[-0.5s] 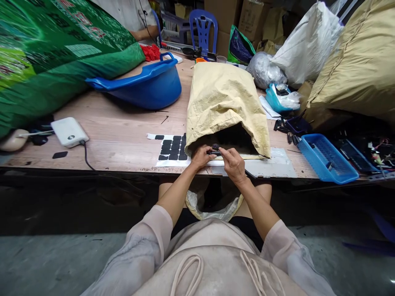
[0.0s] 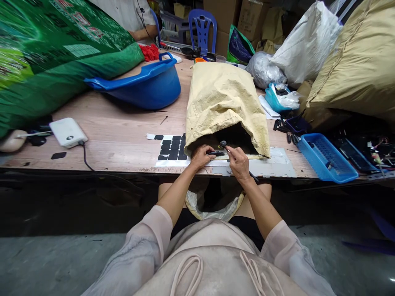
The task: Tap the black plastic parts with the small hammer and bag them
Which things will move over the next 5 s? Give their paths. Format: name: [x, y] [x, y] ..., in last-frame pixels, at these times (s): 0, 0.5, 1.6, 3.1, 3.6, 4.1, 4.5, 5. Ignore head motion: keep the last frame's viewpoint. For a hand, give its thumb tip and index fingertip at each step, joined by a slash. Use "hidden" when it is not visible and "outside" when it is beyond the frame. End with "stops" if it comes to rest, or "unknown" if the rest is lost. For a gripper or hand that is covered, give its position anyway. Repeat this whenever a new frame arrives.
small hammer: [237, 160] [236, 163] [245, 160] [246, 161] [245, 161] [246, 162] [243, 162] [233, 165]
left hand: [214, 156]/[214, 153] [215, 156]/[214, 153] [215, 157]/[215, 153] [220, 202]/[221, 200] [223, 138]/[218, 135] [213, 155]/[213, 152] stops
right hand: [229, 151]/[224, 146] [227, 154]/[222, 150] [236, 152]/[232, 148] [235, 155]/[233, 153] [235, 156]/[233, 153] [235, 155]/[234, 153] [234, 153]/[230, 148] [225, 156]/[218, 151]

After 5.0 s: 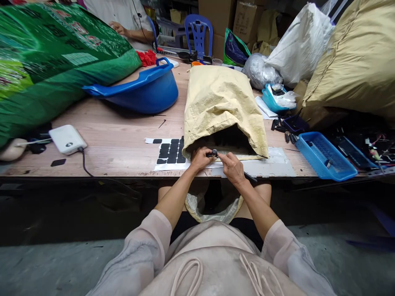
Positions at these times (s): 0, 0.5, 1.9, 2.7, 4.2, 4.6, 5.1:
small hammer: [233, 166] [238, 164] [241, 163] [236, 159] [243, 164] [244, 164] [240, 165]
right hand: [224, 158]/[217, 153] [229, 156]/[224, 151] [236, 155]/[232, 150] [229, 152]/[223, 144] [237, 155]/[233, 150] [237, 156]/[232, 151] [233, 158]/[229, 152]

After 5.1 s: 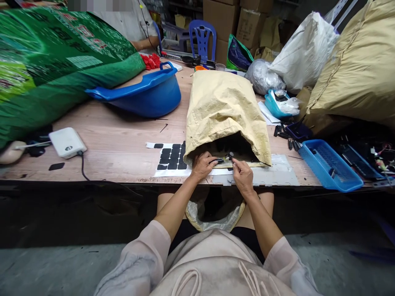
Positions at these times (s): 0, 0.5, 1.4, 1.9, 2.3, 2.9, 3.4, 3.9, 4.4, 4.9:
small hammer: [241, 172] [238, 171] [236, 172] [250, 170] [248, 171] [248, 171] [249, 171] [249, 172] [250, 170] [238, 170]
left hand: [216, 161]/[218, 160] [218, 163]/[219, 158] [217, 162]/[219, 160] [214, 158]/[217, 161] [217, 165]/[221, 167] [220, 216]/[222, 213] [219, 147]/[218, 149] [215, 163]/[216, 160] [219, 164]/[220, 160] [220, 164]/[220, 160]
right hand: [235, 164]/[230, 158] [231, 164]/[227, 159] [230, 163]/[224, 158] [242, 163]/[238, 160] [241, 164]/[237, 160] [240, 164]/[237, 160] [240, 164]/[236, 160] [240, 164]/[238, 160] [242, 162]/[240, 161] [228, 162]/[224, 153]

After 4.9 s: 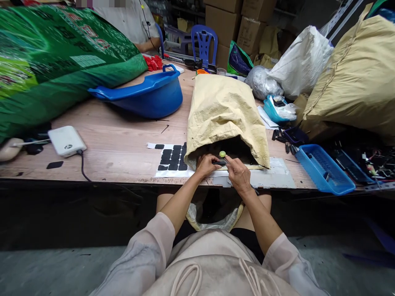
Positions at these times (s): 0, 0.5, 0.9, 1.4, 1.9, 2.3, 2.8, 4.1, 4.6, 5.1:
small hammer: [237, 172] [238, 174] [248, 175] [247, 174] [246, 174] [247, 173] [247, 173] [246, 174] [239, 175] [240, 173]
black plastic part: [218, 162] [218, 162] [218, 163] [218, 159] [226, 193] hidden hidden hidden hidden hidden
left hand: [220, 166]/[220, 162] [219, 166]/[219, 162] [219, 167]/[219, 163] [217, 159]/[217, 163] [227, 196]/[227, 194] [219, 210]/[220, 205] [222, 152]/[221, 151] [221, 168]/[221, 164] stops
right hand: [228, 164]/[223, 156] [231, 167]/[226, 159] [241, 167]/[235, 159] [240, 167]/[234, 161] [239, 167]/[234, 161] [239, 167]/[234, 161] [240, 168]/[234, 161] [238, 164]/[235, 159] [232, 168]/[227, 161] [232, 166]/[227, 158]

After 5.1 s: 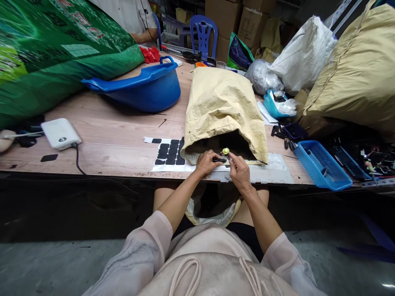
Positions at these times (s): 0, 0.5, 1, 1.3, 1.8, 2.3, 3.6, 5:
small hammer: [238, 169] [241, 172] [249, 171] [247, 170] [248, 170] [247, 171] [248, 170] [251, 170]
black plastic part: [219, 160] [219, 160] [218, 161] [217, 160] [219, 203] hidden hidden hidden
left hand: [221, 163]/[220, 160] [221, 163]/[221, 159] [220, 162]/[220, 161] [219, 160]/[219, 160] [220, 205]/[221, 204] [236, 161]/[234, 163] [219, 164]/[218, 161] [219, 163]/[219, 161]
right hand: [231, 161]/[226, 153] [233, 163]/[228, 156] [240, 161]/[236, 157] stops

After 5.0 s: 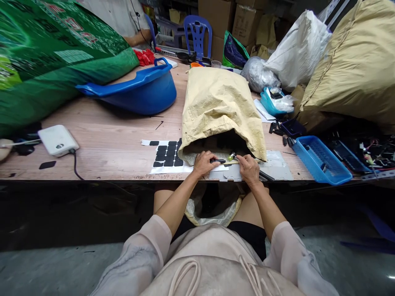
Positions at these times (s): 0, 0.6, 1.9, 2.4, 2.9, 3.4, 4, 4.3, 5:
small hammer: [250, 168] [248, 168] [248, 167] [249, 168] [239, 169] [238, 171] [247, 168] stops
black plastic part: [217, 160] [223, 171] hidden hidden hidden hidden hidden hidden hidden
black plastic part: hidden hidden hidden [218, 158] [217, 158] [216, 159] [217, 159] [217, 160] [226, 201]
left hand: [218, 163]/[218, 161] [223, 173]/[223, 171] [206, 151]/[203, 150] [219, 161]/[217, 158] [219, 162]/[218, 158] [219, 163]/[218, 159] [218, 162]/[218, 159] [218, 163]/[217, 160] [225, 202]/[225, 200]
right hand: [240, 160]/[236, 156] [239, 160]/[235, 156] [238, 161]/[235, 157] [238, 160]/[236, 157] [231, 160]/[227, 155] [228, 162]/[222, 157] [237, 159]/[233, 153] [238, 160]/[234, 157] [236, 161]/[234, 159]

